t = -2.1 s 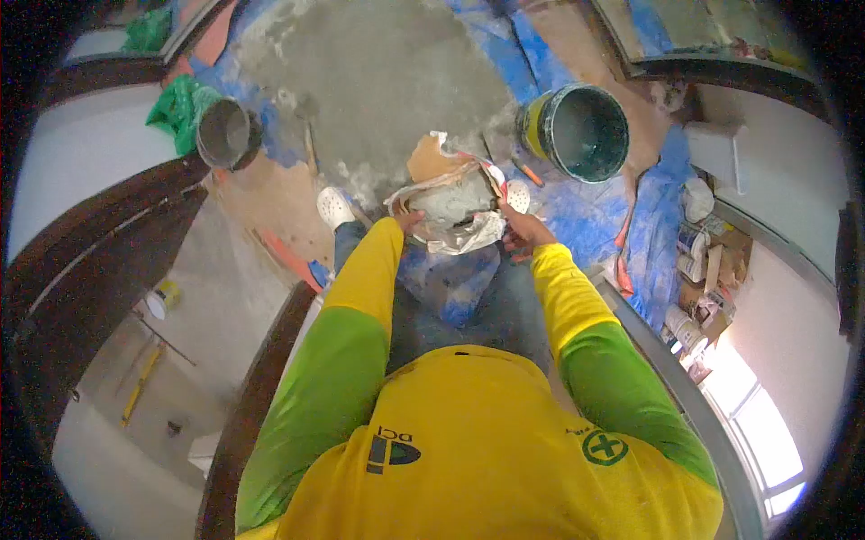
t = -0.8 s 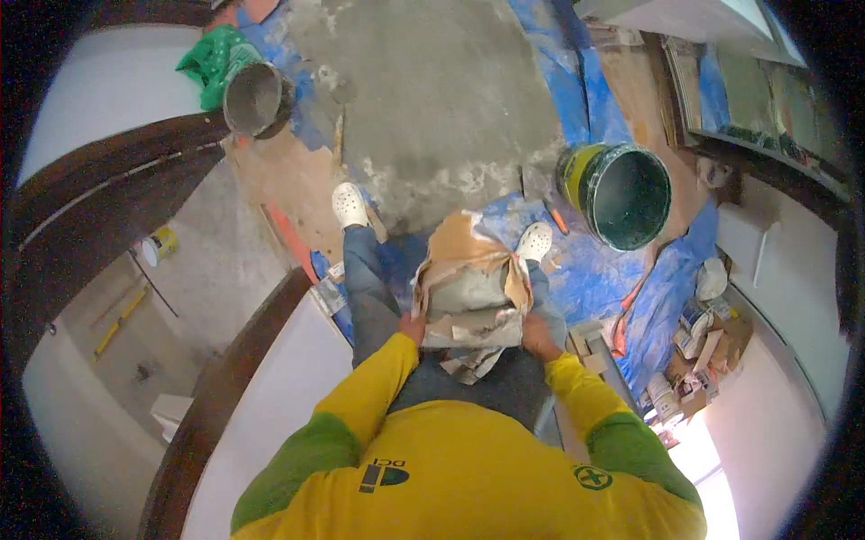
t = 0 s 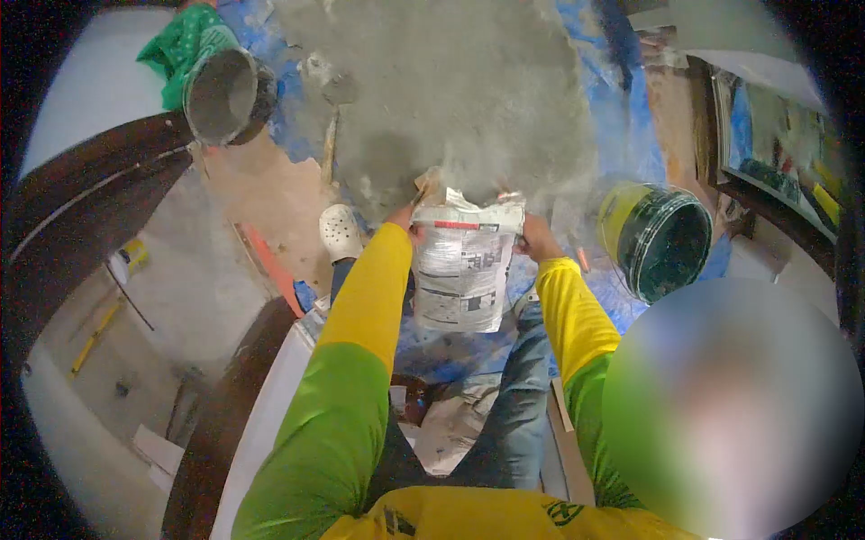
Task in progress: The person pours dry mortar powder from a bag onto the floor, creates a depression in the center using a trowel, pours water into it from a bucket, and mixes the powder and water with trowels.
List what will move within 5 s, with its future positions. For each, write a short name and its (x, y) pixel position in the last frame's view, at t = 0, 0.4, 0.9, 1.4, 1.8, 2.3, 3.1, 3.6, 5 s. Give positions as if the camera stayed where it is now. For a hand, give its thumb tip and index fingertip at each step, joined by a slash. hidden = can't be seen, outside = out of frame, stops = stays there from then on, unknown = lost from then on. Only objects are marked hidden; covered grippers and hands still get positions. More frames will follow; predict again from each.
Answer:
white tile adhesive bag: (464, 263) (487, 247) (526, 252) (461, 228) (463, 224) (459, 204) (461, 203) (466, 211) (456, 215)
left hand: (414, 201)/(418, 208) (417, 180)/(405, 184) (447, 117)/(426, 117) (412, 239)/(407, 244) (425, 223)/(414, 227) (417, 207)/(412, 226) (416, 191)/(421, 202) (410, 198)/(416, 213) (413, 222)/(403, 213)
right hand: (507, 242)/(510, 221) (550, 267)/(539, 284) (553, 293)/(542, 303) (508, 258)/(519, 256) (503, 243)/(507, 236) (502, 221)/(508, 225) (496, 181)/(496, 185) (509, 199)/(511, 215) (495, 226)/(500, 233)

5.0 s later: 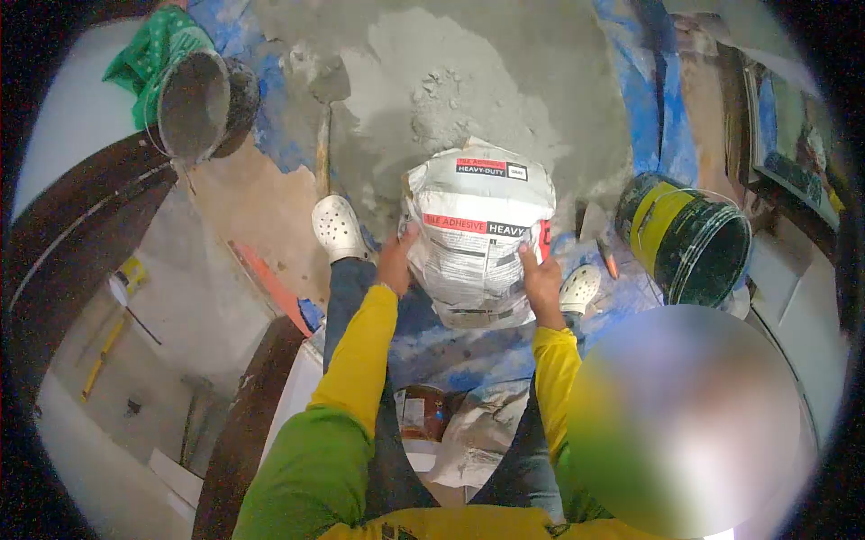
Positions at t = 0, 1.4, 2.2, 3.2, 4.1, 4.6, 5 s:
white tile adhesive bag: (476, 232) (498, 260) (497, 245) (493, 226) (510, 355) (523, 360) (503, 378)
left hand: (425, 242)/(412, 230) (435, 256)/(430, 267) (456, 238)/(453, 230) (443, 212)/(448, 217) (464, 402)/(448, 383) (471, 402)/(462, 379) (452, 396)/(453, 385)
right hand: (523, 246)/(528, 252) (555, 266)/(553, 279) (537, 276)/(532, 274) (546, 220)/(540, 218) (558, 378)/(552, 366) (619, 337)/(587, 332) (546, 392)/(549, 383)

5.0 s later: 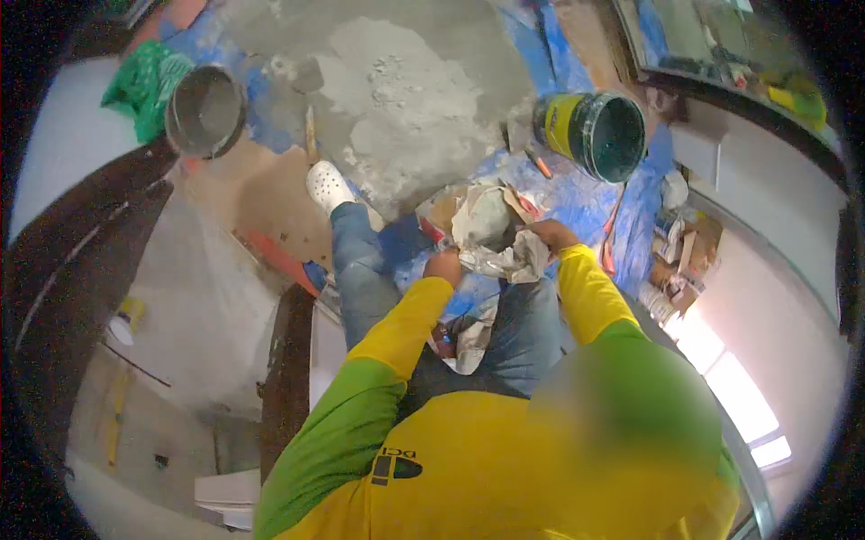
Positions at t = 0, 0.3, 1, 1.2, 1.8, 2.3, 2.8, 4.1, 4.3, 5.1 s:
white tile adhesive bag: (487, 235) (479, 243) (463, 259) (471, 259) (523, 296) (519, 325) (522, 328) (532, 300) stops
left hand: (456, 260)/(454, 254) (453, 271)/(452, 267) (434, 264)/(426, 257) (449, 268)/(435, 260) (533, 288)/(518, 280) (532, 337)/(526, 329) (534, 342)/(518, 335) (483, 142)/(463, 140) (592, 148)/(581, 142) (597, 126)/(582, 126)
right hand: (519, 231)/(520, 234) (524, 259)/(529, 262) (525, 287)/(521, 289) (524, 292)/(519, 288) (565, 338)/(557, 330) (544, 360)/(540, 359) (544, 356)/(540, 357) (618, 229)/(627, 228) (622, 164)/(628, 165) (592, 125)/(586, 128)

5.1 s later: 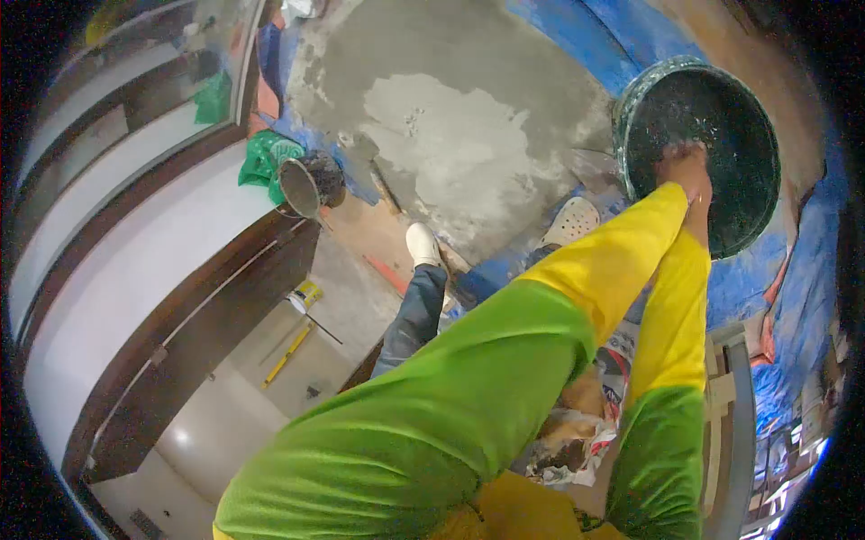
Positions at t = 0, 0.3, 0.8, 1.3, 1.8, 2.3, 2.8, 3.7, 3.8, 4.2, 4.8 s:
orange-handled trowel: (601, 175) (601, 175) (601, 175) (579, 182) (452, 211) (418, 179) (392, 141) (381, 158) (378, 153) (415, 154) (430, 129)
wooden-handled trowel: (378, 181) (378, 181) (378, 181) (375, 171) (347, 239) (331, 213) (320, 208) (315, 212) (316, 211) (319, 209) (337, 203)
left hand: (692, 141)/(679, 142) (694, 197)/(690, 178) (434, 214)/(428, 201) (391, 194)/(383, 198) (359, 249)/(361, 248) (348, 231)/(348, 233) (336, 224)/(337, 227) (329, 225)/(332, 228) (330, 225)/(333, 228) (334, 223)/(337, 227) (352, 218)/(354, 221)
right hand: (673, 143)/(673, 148) (697, 175)/(696, 174) (595, 212)/(608, 201) (580, 211)/(591, 214) (435, 236)/(437, 241) (396, 185)/(397, 187) (371, 157)/(372, 159) (360, 169)/(360, 172) (358, 167)/(358, 170) (411, 193)/(424, 189) (416, 149)/(440, 154)

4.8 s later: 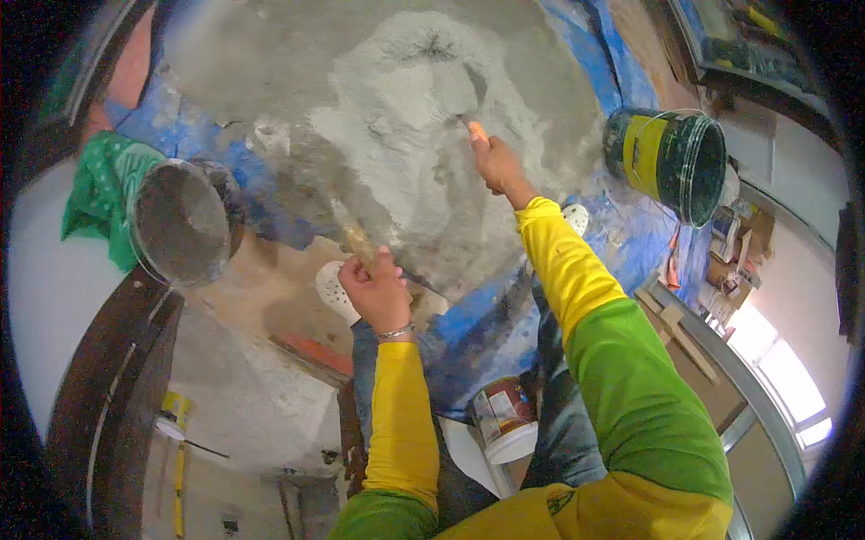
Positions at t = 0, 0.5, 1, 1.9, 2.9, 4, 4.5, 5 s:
orange-handled trowel: (472, 116) (518, 187) (438, 227) (436, 130) (543, 180) (480, 162) (504, 129) (526, 164)
wooden-handled trowel: (346, 220) (328, 222) (300, 225) (312, 226) (346, 211) (410, 192) (384, 168) (395, 179)
left hand: (381, 248)/(364, 257) (370, 244)/(352, 254) (350, 249)/(336, 259) (359, 248)/(345, 256) (393, 253)/(373, 255) (432, 242)/(410, 235) (411, 244)/(390, 232) (411, 238)/(395, 210)
right hand: (474, 136)/(483, 150) (533, 202)/(519, 235) (451, 250)/(417, 271) (459, 136)/(448, 173) (567, 193)/(593, 188) (521, 198)/(523, 180) (540, 176)/(544, 159) (559, 217)/(563, 197)

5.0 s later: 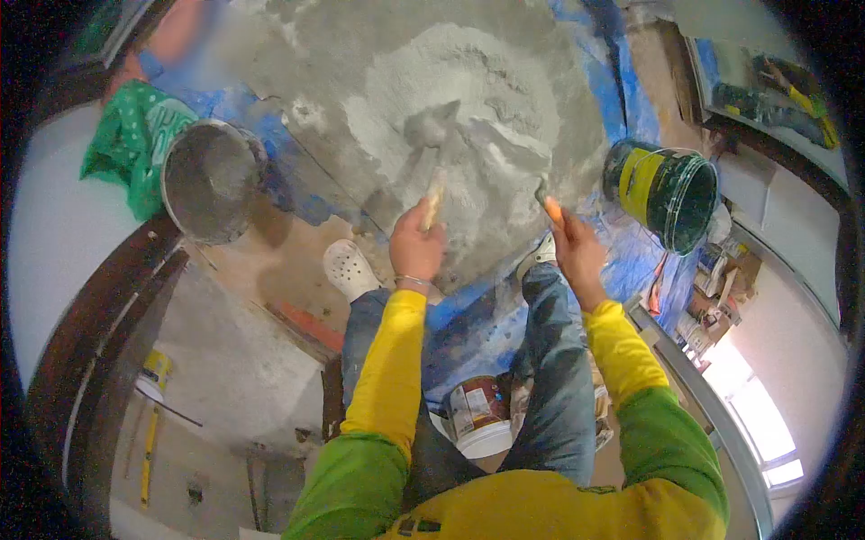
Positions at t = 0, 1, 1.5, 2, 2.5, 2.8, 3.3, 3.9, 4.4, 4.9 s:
orange-handled trowel: (535, 178) (604, 310) (618, 463) (593, 409) (598, 403) (601, 397) (602, 417) (608, 438) (628, 456) (547, 235)
wooden-handled trowel: (435, 173) (420, 318) (598, 370) (612, 390) (611, 396) (604, 397) (615, 392) (617, 377) (497, 345) (362, 226)
left hand: (431, 225)/(422, 199) (376, 346)/(400, 352) (593, 386)/(576, 382) (602, 402)/(605, 383) (595, 415)/(604, 393) (589, 417)/(597, 393) (601, 413)/(605, 390) (599, 408)/(598, 384) (489, 375)/(481, 358) (352, 312)/(346, 302)
right hand: (556, 226)/(562, 209) (599, 347)/(570, 336) (613, 470)/(601, 473) (588, 411)/(583, 406) (599, 406)/(594, 397) (599, 400)/(597, 394) (599, 425)/(596, 413) (594, 456)/(593, 448) (618, 483)/(614, 468) (533, 286)/(533, 262)

